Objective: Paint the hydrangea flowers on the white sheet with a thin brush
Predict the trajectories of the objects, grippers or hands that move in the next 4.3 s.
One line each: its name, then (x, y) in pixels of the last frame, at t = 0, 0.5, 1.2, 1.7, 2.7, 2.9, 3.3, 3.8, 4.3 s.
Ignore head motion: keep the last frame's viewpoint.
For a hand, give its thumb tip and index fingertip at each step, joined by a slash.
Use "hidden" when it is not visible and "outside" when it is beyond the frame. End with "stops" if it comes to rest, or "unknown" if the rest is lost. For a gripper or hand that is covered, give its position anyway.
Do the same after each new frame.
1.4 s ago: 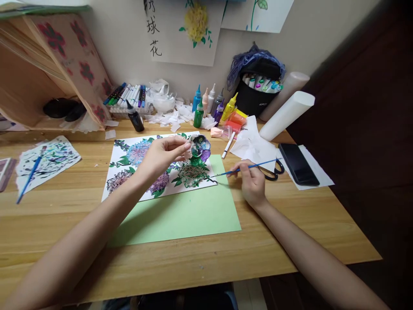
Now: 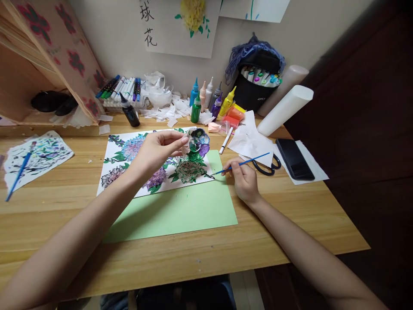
thin blue paintbrush: (240, 164) (241, 166) (242, 167) (242, 166) (254, 171) (247, 171) stops
right hand: (234, 162)/(224, 171) (233, 165)/(225, 173) (233, 166)/(225, 174) (233, 164)/(224, 172) (244, 168)/(232, 174) (234, 168)/(226, 175) stops

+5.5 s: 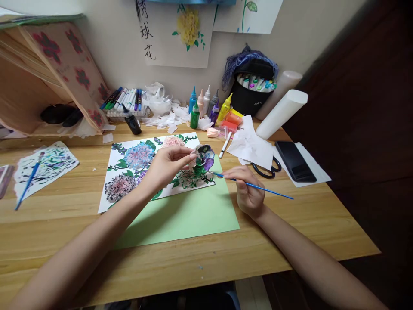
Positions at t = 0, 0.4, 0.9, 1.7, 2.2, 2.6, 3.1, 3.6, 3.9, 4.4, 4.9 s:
small paint palette: (204, 158) (202, 154) (202, 154) (204, 159) (202, 155) (200, 152) (201, 152) (200, 152) (201, 152) (201, 152) (171, 134)
thin blue paintbrush: (252, 185) (252, 174) (241, 174) (261, 188) (262, 170) (241, 165) (239, 165) (241, 164) (242, 164) (246, 166) (251, 166)
left hand: (200, 156)/(197, 154) (197, 153)/(195, 151) (197, 152)/(194, 151) (199, 156)/(198, 155) (196, 152)/(194, 151) (195, 150)/(192, 149) (196, 150)/(193, 149) (193, 150)/(193, 148) (194, 150)/(192, 148) (195, 149)/(194, 148) (158, 129)/(157, 128)
right hand: (236, 181)/(223, 179) (243, 172)/(232, 179) (232, 172)/(226, 179) (249, 183)/(233, 181) (260, 166)/(241, 171) (239, 159)/(231, 170) (238, 159)/(230, 170) (239, 159)/(231, 170) (239, 160)/(231, 170) (241, 163)/(231, 174) (245, 163)/(234, 172)

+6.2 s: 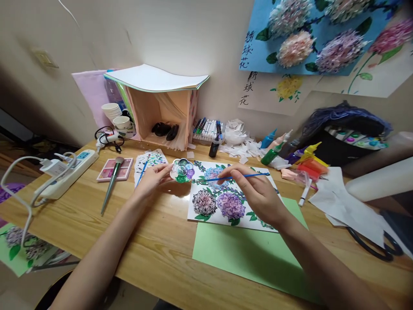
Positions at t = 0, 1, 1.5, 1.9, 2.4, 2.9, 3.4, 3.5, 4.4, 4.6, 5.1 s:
small paint palette: (183, 171) (177, 170) (170, 165) (176, 168) (179, 163) stops
thin blue paintbrush: (236, 177) hidden hidden hidden (211, 170) (189, 156) (154, 166) (151, 168) (154, 171) stops
left hand: (176, 165)/(177, 166) (171, 167)/(171, 165) (167, 163)/(165, 162) (172, 164)/(170, 166) (175, 160)/(175, 159) (148, 152)/(153, 154) (117, 153)/(124, 152) (118, 154)/(125, 152) (223, 145)/(215, 138) (225, 145)/(217, 138) (189, 172)/(184, 178)

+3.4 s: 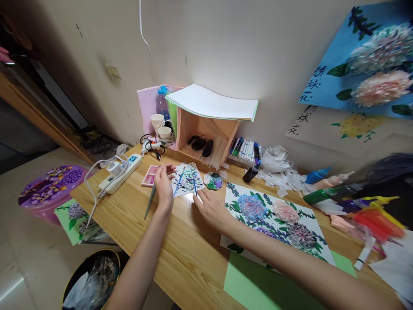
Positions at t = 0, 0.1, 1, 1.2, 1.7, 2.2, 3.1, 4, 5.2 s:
black paint bottle: (250, 174) (250, 174) (255, 168) (257, 170) (261, 173) (261, 173) (251, 170) (264, 158) (254, 164)
black bottle nozzle cap: (256, 168) (256, 168) (261, 161) (262, 162) (265, 164) (265, 164) (261, 164) (280, 147) (271, 161)
left hand: (166, 167)/(171, 165) (167, 167)/(172, 166) (267, 175)/(257, 165) (268, 175)/(260, 165) (231, 200)/(221, 200) (234, 202)/(230, 200) (260, 177)/(253, 169) (271, 162)/(268, 157) (261, 172)/(256, 174)
right hand: (200, 203)/(196, 200) (197, 202)/(191, 196) outside outside (385, 278)/(360, 265) (375, 270)/(353, 257) (259, 167)/(264, 164) (267, 148)/(280, 151) (271, 163)/(265, 163)

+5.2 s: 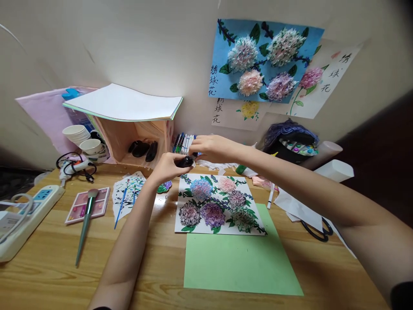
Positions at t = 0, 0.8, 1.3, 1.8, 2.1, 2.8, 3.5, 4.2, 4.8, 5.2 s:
thin blue paintbrush: (135, 197) (135, 197) (135, 197) (135, 197) (135, 197) (132, 204) (136, 179) (135, 183) (151, 174) (133, 193)
black paint bottle: (184, 162) (176, 186) (148, 199) (105, 203) (91, 201) (97, 205) (133, 217) (132, 216) (124, 200) (125, 202)
black bottle nozzle cap: (195, 155) (199, 161) (183, 166) hidden hidden hidden hidden hidden hidden hidden
left hand: (191, 167)/(189, 170) (177, 195)/(186, 196) (155, 209)/(158, 199) (115, 206)/(116, 195) (99, 197)/(99, 190) (106, 202)/(110, 194) (142, 217)/(145, 211) (143, 215)/(145, 211) (138, 202)/(135, 191) (141, 204)/(138, 192)
right hand: (196, 157)/(192, 158) (207, 171)/(201, 176) (183, 169)/(180, 166) (177, 170)/(177, 171) (144, 206)/(149, 209) (136, 214)/(142, 214) (143, 170)/(141, 174) (143, 175)/(143, 182) (153, 170)/(141, 183) (131, 192)/(128, 202)

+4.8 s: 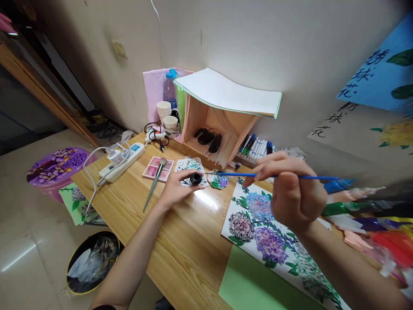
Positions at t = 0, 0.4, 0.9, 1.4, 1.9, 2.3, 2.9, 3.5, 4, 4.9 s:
thin blue paintbrush: (271, 176) (232, 184) (219, 182) (243, 182) (275, 173) (337, 200) (296, 212) (267, 214) stops
black paint bottle: (194, 179) (195, 181) (196, 182) (196, 182) (200, 185) (210, 188) (217, 191) stops
left hand: (206, 187)/(203, 175) (207, 189)/(206, 177) (204, 187)/(206, 176) (207, 190)/(206, 177) (211, 194)/(208, 181) (221, 196)/(216, 186) (229, 198)/(223, 189) stops
right hand: (284, 174)/(256, 180) (236, 183)/(222, 190) (214, 182)/(209, 190) (245, 180)/(231, 189) (290, 162)/(274, 171) (356, 193)/(338, 194) (297, 208)/(284, 209) (274, 216)/(263, 214) (273, 214)/(263, 213) (277, 211)/(270, 213)

